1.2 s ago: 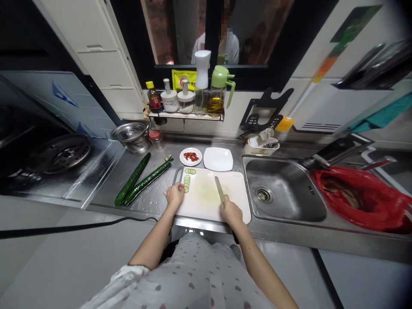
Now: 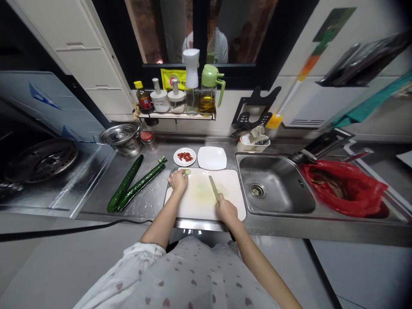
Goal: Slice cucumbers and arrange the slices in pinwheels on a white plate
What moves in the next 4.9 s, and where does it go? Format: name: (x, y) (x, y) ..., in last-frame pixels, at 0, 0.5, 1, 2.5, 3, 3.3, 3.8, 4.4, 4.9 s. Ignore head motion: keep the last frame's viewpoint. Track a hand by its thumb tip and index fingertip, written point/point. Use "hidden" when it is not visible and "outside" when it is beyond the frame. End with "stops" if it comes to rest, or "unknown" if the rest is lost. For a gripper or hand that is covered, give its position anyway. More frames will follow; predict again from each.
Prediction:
black-handled kitchen knife: (216, 192) (216, 192) (215, 192) (213, 203) (212, 202) (212, 202) (212, 203) (210, 200) (210, 200)
round cucumber slice: (187, 172) (189, 172) (191, 175) (199, 192) stops
left hand: (186, 175)/(185, 171) (187, 172)/(188, 170) (187, 174)/(190, 173) (194, 188)/(196, 188) stops
right hand: (220, 203)/(218, 199) (220, 203)/(218, 199) (220, 203)/(218, 199) (222, 211)/(222, 211) (221, 211)/(221, 211) (222, 212)/(222, 211) (225, 214)/(220, 210) (221, 211)/(217, 207) (221, 211)/(217, 207)

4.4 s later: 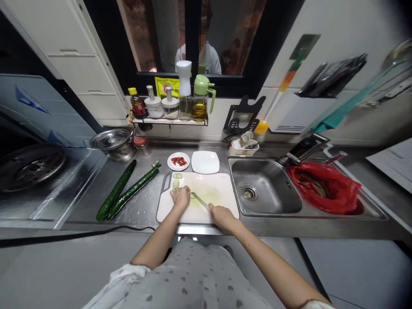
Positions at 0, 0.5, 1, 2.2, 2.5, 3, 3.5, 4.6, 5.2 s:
black-handled kitchen knife: (203, 203) (204, 203) (204, 202) (204, 201) (206, 204) (218, 198) (218, 195) stops
round cucumber slice: (192, 195) (193, 195) (193, 195) (193, 195) (193, 197) (194, 195) (193, 196) (175, 196) (175, 196)
left hand: (188, 190)/(190, 192) (189, 191)/(190, 192) (189, 191)/(190, 192) (188, 191)/(190, 192) (188, 191)/(190, 192) (193, 194)/(192, 192) (192, 195)/(192, 193) (172, 193)/(173, 191) (178, 176)/(178, 173)
right hand: (215, 213)/(210, 210) (215, 214)/(211, 209) (217, 208)/(211, 206) (215, 208)/(210, 205) (220, 211)/(214, 208) (223, 205)/(223, 204) stops

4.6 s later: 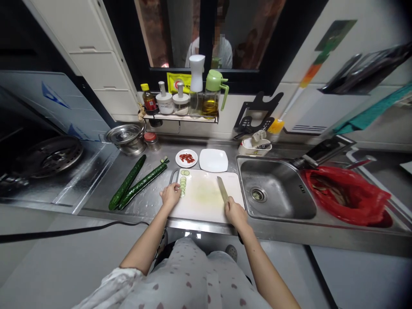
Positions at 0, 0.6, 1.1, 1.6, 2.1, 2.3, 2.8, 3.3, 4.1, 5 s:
black-handled kitchen knife: (224, 193) (224, 194) (223, 194) (223, 195) (223, 195) (224, 195) (220, 198) (212, 206) (211, 206) (209, 202)
round cucumber slice: (187, 173) (187, 172) (187, 173) (197, 187) (205, 194) (201, 195) stops
left hand: (179, 190)/(180, 187) (185, 174)/(185, 171) (186, 174)/(186, 171) (196, 184)/(197, 183) (204, 194)/(206, 199) (203, 198)/(204, 192) (199, 196)/(200, 189) stops
right hand: (227, 203)/(227, 202) (227, 203)/(227, 202) (227, 204)/(227, 202) (227, 204)/(227, 202) (227, 204)/(227, 202) (227, 204)/(227, 202) (226, 207)/(225, 206) (222, 217)/(220, 215) (222, 219)/(219, 216) (220, 215)/(216, 211)

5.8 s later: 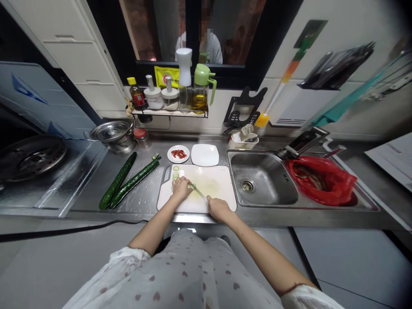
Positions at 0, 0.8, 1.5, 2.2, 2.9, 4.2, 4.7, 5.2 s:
black-handled kitchen knife: (202, 194) (202, 193) (208, 197) (215, 186) stops
round cucumber slice: (192, 187) (192, 187) (193, 186) (193, 187) (175, 189) stops
round cucumber slice: (176, 168) (176, 168) (176, 168) (176, 168) (176, 168) (175, 168) (187, 172) (194, 186)
left hand: (192, 188)/(191, 185) (192, 188)/(191, 185) (192, 188)/(192, 184) (191, 186)/(192, 186) (174, 190)/(173, 188) (176, 169)/(175, 167) (183, 172)/(184, 170) (189, 183)/(191, 182)
right hand: (212, 205)/(208, 201) (214, 202)/(209, 199) (220, 207)/(217, 204) (219, 192)/(219, 191) stops

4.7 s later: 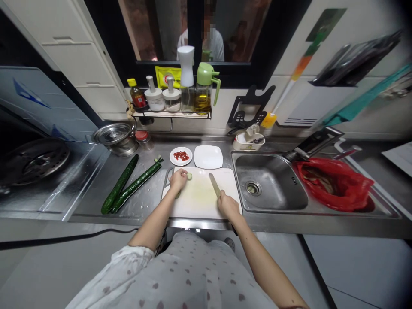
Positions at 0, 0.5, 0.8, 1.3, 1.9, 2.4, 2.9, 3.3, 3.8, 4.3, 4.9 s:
black-handled kitchen knife: (216, 189) (215, 190) (210, 200) (208, 201) (207, 199) (206, 198) (206, 198) (206, 198) (206, 196) (207, 196) (215, 205)
round cucumber slice: (189, 176) (197, 190) stops
left hand: (185, 176)/(187, 173) (192, 187)/(194, 186) stops
right hand: (221, 198)/(220, 196) (221, 199)/(220, 197) (217, 208)/(216, 207) (217, 210)/(215, 209) (217, 210)/(215, 208) (219, 211)/(214, 207) (217, 210)/(213, 206) (218, 210)/(214, 206) (220, 205)/(214, 202) (220, 204)/(215, 201) (223, 212)/(222, 211)

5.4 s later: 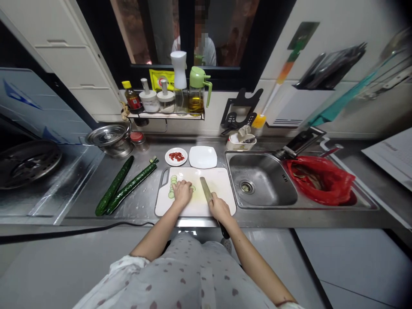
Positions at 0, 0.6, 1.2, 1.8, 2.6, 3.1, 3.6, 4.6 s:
black-handled kitchen knife: (208, 194) (208, 193) (207, 193) (224, 192) (224, 188) stops
square white plate: (203, 156) (203, 156) (203, 156) (203, 156) (203, 156) (203, 156) (203, 154) (199, 185)
round cucumber slice: (192, 188) (189, 192) (171, 199) (171, 199) hidden hidden hidden hidden
left hand: (192, 187)/(192, 185) (187, 191)/(187, 190) (169, 197)/(169, 195) (167, 196)/(167, 194) (180, 184)/(181, 182) (182, 184)/(182, 183) (181, 184)/(181, 183) (185, 194)/(181, 195)
right hand: (212, 201)/(211, 197) (212, 200)/(211, 198) (212, 200)/(212, 197) (226, 193)/(227, 189) (223, 176)/(226, 173) (215, 162)/(215, 161) (212, 159)/(213, 160) (210, 191)/(215, 195)

